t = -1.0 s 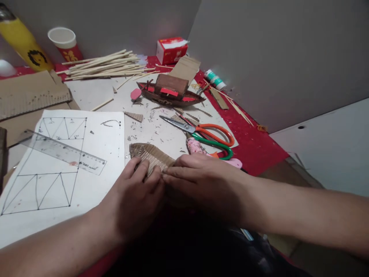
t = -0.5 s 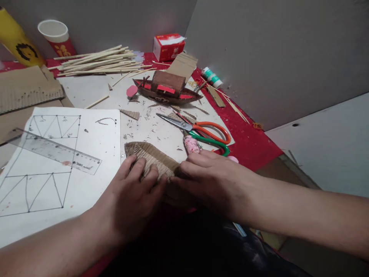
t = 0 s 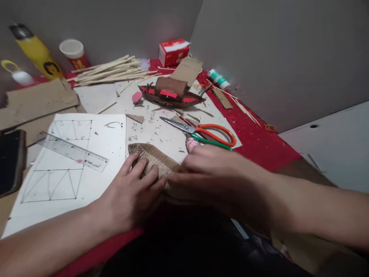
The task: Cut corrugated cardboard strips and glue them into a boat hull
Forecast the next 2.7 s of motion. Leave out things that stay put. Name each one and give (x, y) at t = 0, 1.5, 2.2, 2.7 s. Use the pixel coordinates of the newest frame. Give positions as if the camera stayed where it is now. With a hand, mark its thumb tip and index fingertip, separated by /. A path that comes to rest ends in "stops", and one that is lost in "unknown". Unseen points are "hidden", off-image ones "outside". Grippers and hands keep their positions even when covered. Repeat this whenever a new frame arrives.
corrugated cardboard boat hull: (157, 165) (185, 179) (185, 179) (171, 170)
right hand: (186, 185)/(175, 187) (308, 170)/(291, 152) (283, 166)/(279, 170) (225, 175)/(204, 174)

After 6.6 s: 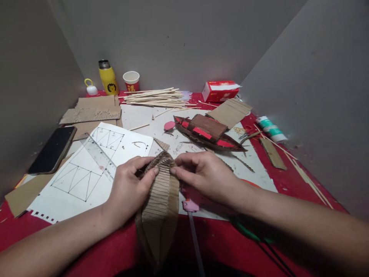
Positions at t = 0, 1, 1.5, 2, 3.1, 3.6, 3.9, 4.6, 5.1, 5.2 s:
corrugated cardboard boat hull: (159, 206) (204, 207) (218, 233) (179, 191) (164, 200) (166, 198) (176, 203) (175, 200) (176, 212) (176, 213)
left hand: (158, 168)/(161, 163) (131, 159)/(154, 141) unknown
right hand: (172, 168)/(172, 177) (238, 182)/(229, 172) (231, 215)/(238, 193) (245, 172)/(239, 177) (196, 160)/(196, 157) (197, 150)/(199, 160) (194, 156)/(199, 166) (189, 158)/(180, 160) (191, 173)/(193, 175) (190, 174)/(192, 176)

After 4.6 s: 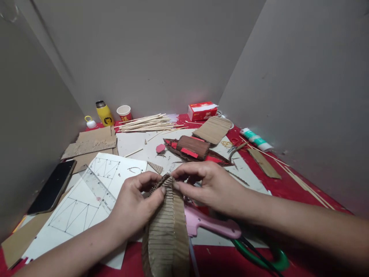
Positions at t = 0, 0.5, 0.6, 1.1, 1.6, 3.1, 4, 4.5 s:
corrugated cardboard boat hull: (166, 229) (169, 243) (170, 244) (169, 243) (169, 243) (163, 242) (164, 237) (162, 238)
left hand: (169, 187)/(173, 187) (169, 200)/(182, 193) (172, 201)/(181, 196) (169, 195)/(177, 198) (167, 193)/(176, 185) (171, 197)/(186, 194) (168, 190)/(177, 200) (169, 193)/(180, 201)
right hand: (175, 184)/(168, 186) (182, 198)/(183, 199) (181, 199)/(182, 200) (179, 198)/(174, 199) (175, 192)/(176, 193) (176, 192)/(169, 191) (177, 191)/(168, 183) (177, 194)/(168, 190)

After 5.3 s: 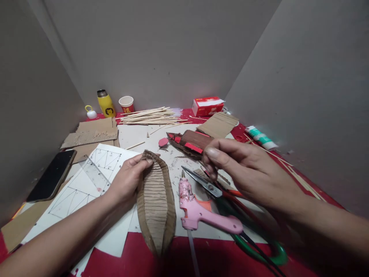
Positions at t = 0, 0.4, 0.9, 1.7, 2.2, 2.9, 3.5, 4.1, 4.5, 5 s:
corrugated cardboard boat hull: (156, 202) (159, 201) (165, 205) (158, 204) (158, 210) (158, 213) (154, 210) stops
left hand: (155, 162)/(161, 158) (156, 165)/(163, 162) (165, 170)/(168, 155) (158, 167)/(156, 169) (160, 176)/(158, 180) (159, 177)/(158, 183) (160, 173)/(168, 176) (159, 173)/(167, 176) (157, 173)/(160, 177) (157, 172)/(158, 178)
right hand: (200, 149)/(209, 169) (184, 173)/(182, 171) (167, 175)/(164, 173) (164, 173)/(160, 155) (164, 170)/(160, 173) (166, 169)/(163, 173) (168, 168)/(163, 172) (166, 169)/(163, 172) (167, 172)/(168, 177) (168, 166)/(166, 173)

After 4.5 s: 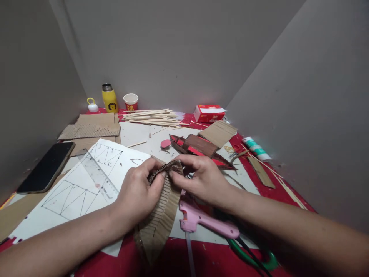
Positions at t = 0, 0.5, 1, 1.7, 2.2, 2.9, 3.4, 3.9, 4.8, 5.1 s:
corrugated cardboard boat hull: (159, 210) (158, 212) (160, 212) (158, 212) (164, 203) (159, 200) (147, 179) (131, 186) (148, 190) (151, 186)
left hand: (161, 173)/(164, 177) (161, 172)/(162, 178) (162, 173)/(165, 179) (162, 171)/(165, 176) (169, 168)/(170, 172) (159, 165)/(160, 171) (139, 152)/(140, 154) (116, 164)/(119, 162) outside (84, 256)/outside
right hand: (172, 172)/(172, 178) (175, 166)/(171, 173) (177, 168)/(170, 170) (168, 169)/(164, 176) (176, 161)/(174, 169) (165, 167)/(159, 163) unknown

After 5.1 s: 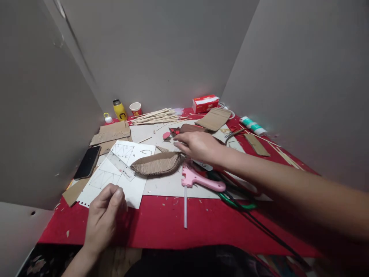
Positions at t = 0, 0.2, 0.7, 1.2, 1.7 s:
left hand: (121, 189)/(120, 207) (136, 188)/(134, 204) (157, 175)/(161, 178) (155, 172)/(160, 176) (152, 171)/(156, 172)
right hand: (175, 145)/(173, 144) (178, 151)/(183, 156) (169, 172)/(174, 173) (174, 170)/(174, 174) (171, 173)/(172, 173)

